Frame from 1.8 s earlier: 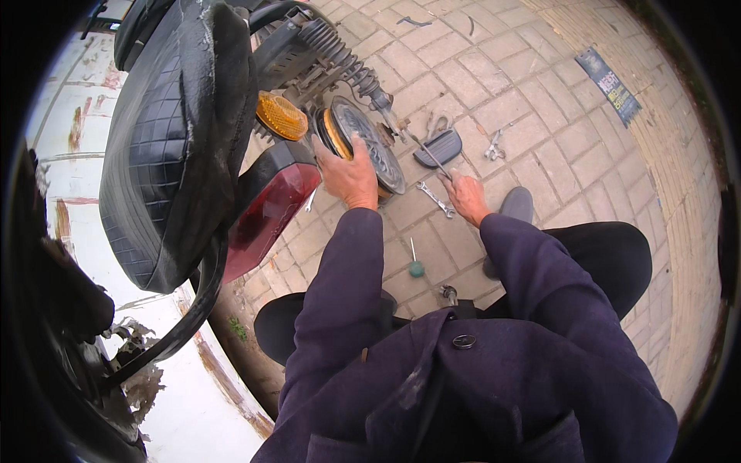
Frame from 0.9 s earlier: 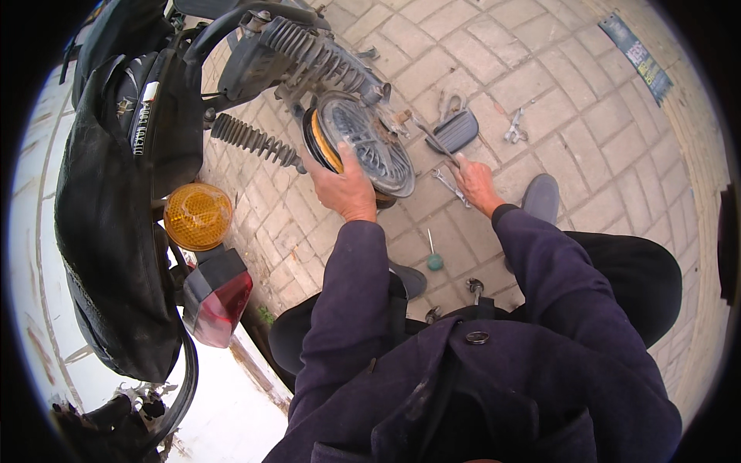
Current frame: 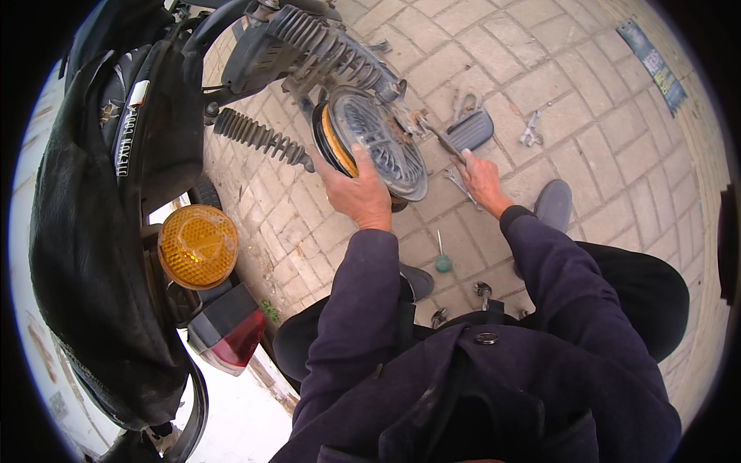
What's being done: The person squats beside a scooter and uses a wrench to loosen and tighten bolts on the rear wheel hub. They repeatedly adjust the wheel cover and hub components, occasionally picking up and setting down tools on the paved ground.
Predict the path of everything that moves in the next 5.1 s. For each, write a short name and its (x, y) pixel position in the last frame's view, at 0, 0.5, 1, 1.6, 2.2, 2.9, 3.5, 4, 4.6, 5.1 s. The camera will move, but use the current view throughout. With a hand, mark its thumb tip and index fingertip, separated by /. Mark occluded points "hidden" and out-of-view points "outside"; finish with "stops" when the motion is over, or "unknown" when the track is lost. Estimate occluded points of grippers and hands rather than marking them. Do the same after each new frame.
long metal wrench: (455, 153) (450, 153) (437, 157) (469, 165) (458, 162) (442, 169) (472, 171) (452, 163) (436, 174) (472, 176)
left hand: (357, 147)/(311, 147) (365, 148)/(317, 149) (367, 138)/(332, 144) (362, 144)/(316, 146) (358, 146)/(313, 148) (367, 146)/(316, 148) (365, 143)/(317, 144) (358, 150)/(314, 148) (368, 146)/(320, 147) (366, 144)/(319, 145)
right hand: (454, 160)/(465, 162) (451, 170)/(463, 172) (427, 167)/(440, 181) (470, 182)/(479, 190) (457, 176)/(466, 180) (440, 176)/(449, 192) (470, 193)/(482, 204) (450, 172)/(459, 179) (425, 170)/(435, 189) (467, 193)/(480, 211)

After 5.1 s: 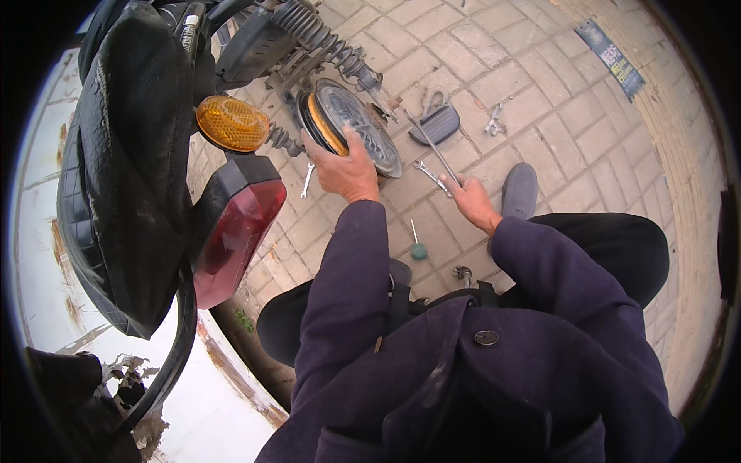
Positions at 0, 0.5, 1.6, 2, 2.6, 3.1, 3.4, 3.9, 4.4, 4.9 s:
long metal wrench: (442, 161) (423, 154) (444, 160) (428, 151) (420, 156) (419, 162) (441, 153) (433, 155) (427, 150) (431, 149)
right hand: (439, 176)/(451, 194) (423, 164)/(433, 176) (440, 177)/(450, 195) (429, 165)/(441, 180) (418, 170)/(428, 187) (415, 173)/(427, 189) (440, 169)/(451, 188) (432, 170)/(445, 186) (427, 164)/(436, 177) (432, 164)/(440, 171)

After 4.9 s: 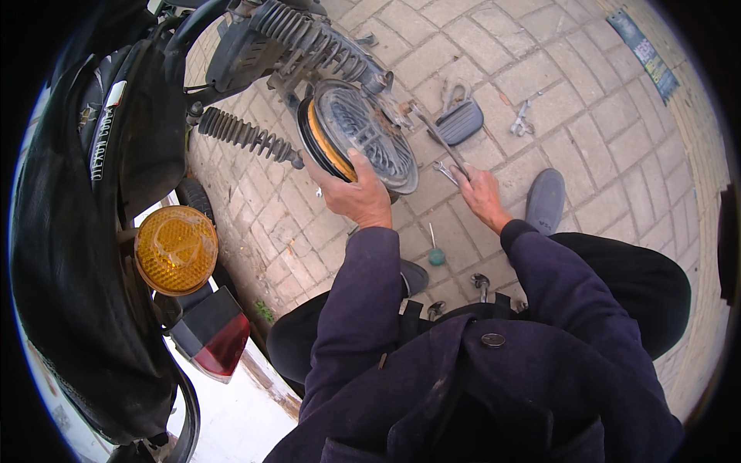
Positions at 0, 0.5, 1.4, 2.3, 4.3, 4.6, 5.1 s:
long metal wrench: (450, 152) (441, 151) (427, 172) (450, 152) (445, 151) (443, 149) (470, 214)
left hand: (353, 151)/(303, 151) (354, 151)/(302, 151) (356, 147)/(307, 150) (355, 150)/(303, 150) (365, 142)/(316, 145) (363, 141)/(314, 145) (336, 166)/(325, 161)
right hand: (452, 169)/(460, 175) (446, 170)/(456, 176) (413, 175)/(430, 187) (449, 167)/(458, 175) (448, 154)/(452, 184) (446, 155)/(449, 179) (471, 217)/(484, 240)

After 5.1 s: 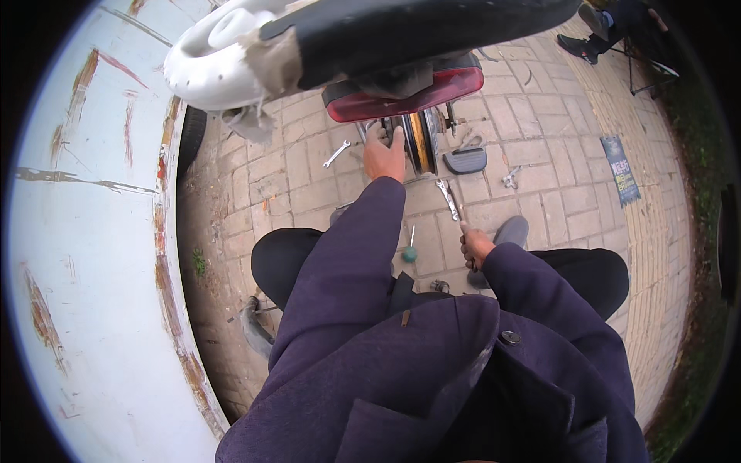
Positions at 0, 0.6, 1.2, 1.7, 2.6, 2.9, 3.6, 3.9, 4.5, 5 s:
long metal wrench: (461, 218) (397, 171) (394, 164) (407, 176) (401, 181) (392, 167) (387, 162) (390, 159) (403, 168) hidden
left hand: (392, 132)/(380, 127) (210, 132)/(215, 126) (193, 149)/(204, 136) (207, 158)/(218, 150) (218, 152)/(231, 136) (230, 151)/(238, 138) (225, 121)/(244, 108) (236, 115)/(250, 105) (229, 110)/(245, 101) (348, 90)/(321, 20)
right hand: (460, 221)/(465, 240) (397, 168)/(400, 185) (388, 168)/(396, 180) (399, 188)/(412, 196) (396, 185)/(405, 201) (391, 168)/(398, 181) (386, 163)/(389, 177) (389, 162)/(393, 175) (396, 174)/(404, 187) (412, 195)/(422, 201)

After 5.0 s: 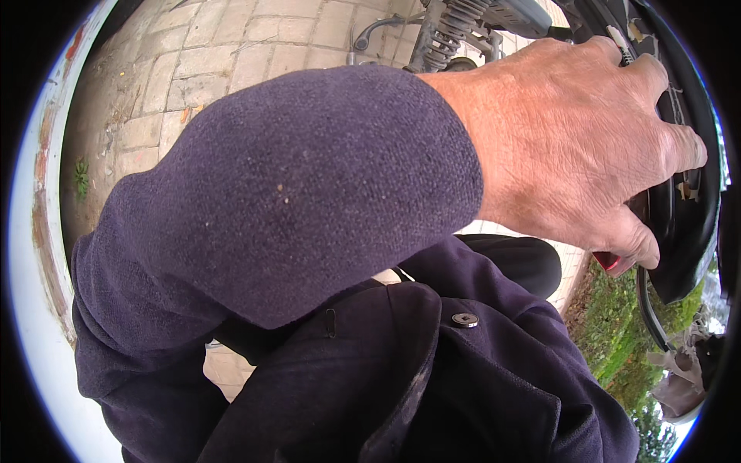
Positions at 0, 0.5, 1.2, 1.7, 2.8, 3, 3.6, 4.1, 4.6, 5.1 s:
long metal wrench: hidden hidden (373, 204) (415, 146) (385, 212) (373, 212) (359, 195) (364, 196) hidden hidden
left hand: (635, 249)/(673, 141) (632, 202)/(676, 133) (636, 182)/(679, 124) (570, 78)/(569, 26) (646, 213)/(696, 140) (643, 211)/(701, 141) outside outside (213, 204)/(212, 197) (252, 226)/(244, 231)
right hand: (386, 172)/(389, 178) (374, 160)/(375, 170) (367, 173)/(370, 187) (411, 144)/(415, 165) (375, 157)/(383, 169) (370, 156)/(377, 164) (354, 204)/(360, 219) (362, 211)/(371, 209) (376, 210)/(386, 210) (386, 213)/(395, 211)

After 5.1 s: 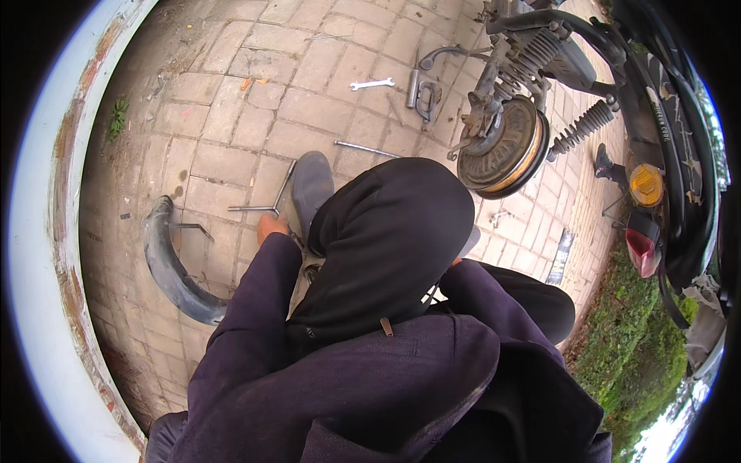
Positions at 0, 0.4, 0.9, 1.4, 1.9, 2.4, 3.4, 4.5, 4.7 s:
long metal wrench: hidden hidden (409, 212) (410, 212) (416, 211) (458, 180) (453, 165) (477, 160) (480, 158)
Y-shaped socket wrench: (274, 208) (256, 191) (235, 171) (222, 53) (350, 115) (378, 167) (371, 162) stops
left hand: (282, 215)/(272, 219) (263, 200)/(259, 202) (235, 173)/(234, 175) (216, 63)/(213, 63) (333, 117)/(327, 106) (365, 167)/(355, 162) (461, 159)/(456, 172) (477, 150)/(479, 166) (482, 148)/(483, 161)
right hand: (419, 229)/(425, 230) (418, 230)/(419, 231) (409, 223)/(409, 236) (406, 220)/(413, 217) (413, 219)/(418, 219) (452, 190)/(447, 209) (439, 188)/(428, 197) (480, 184)/(481, 187) (485, 178)/(490, 179)

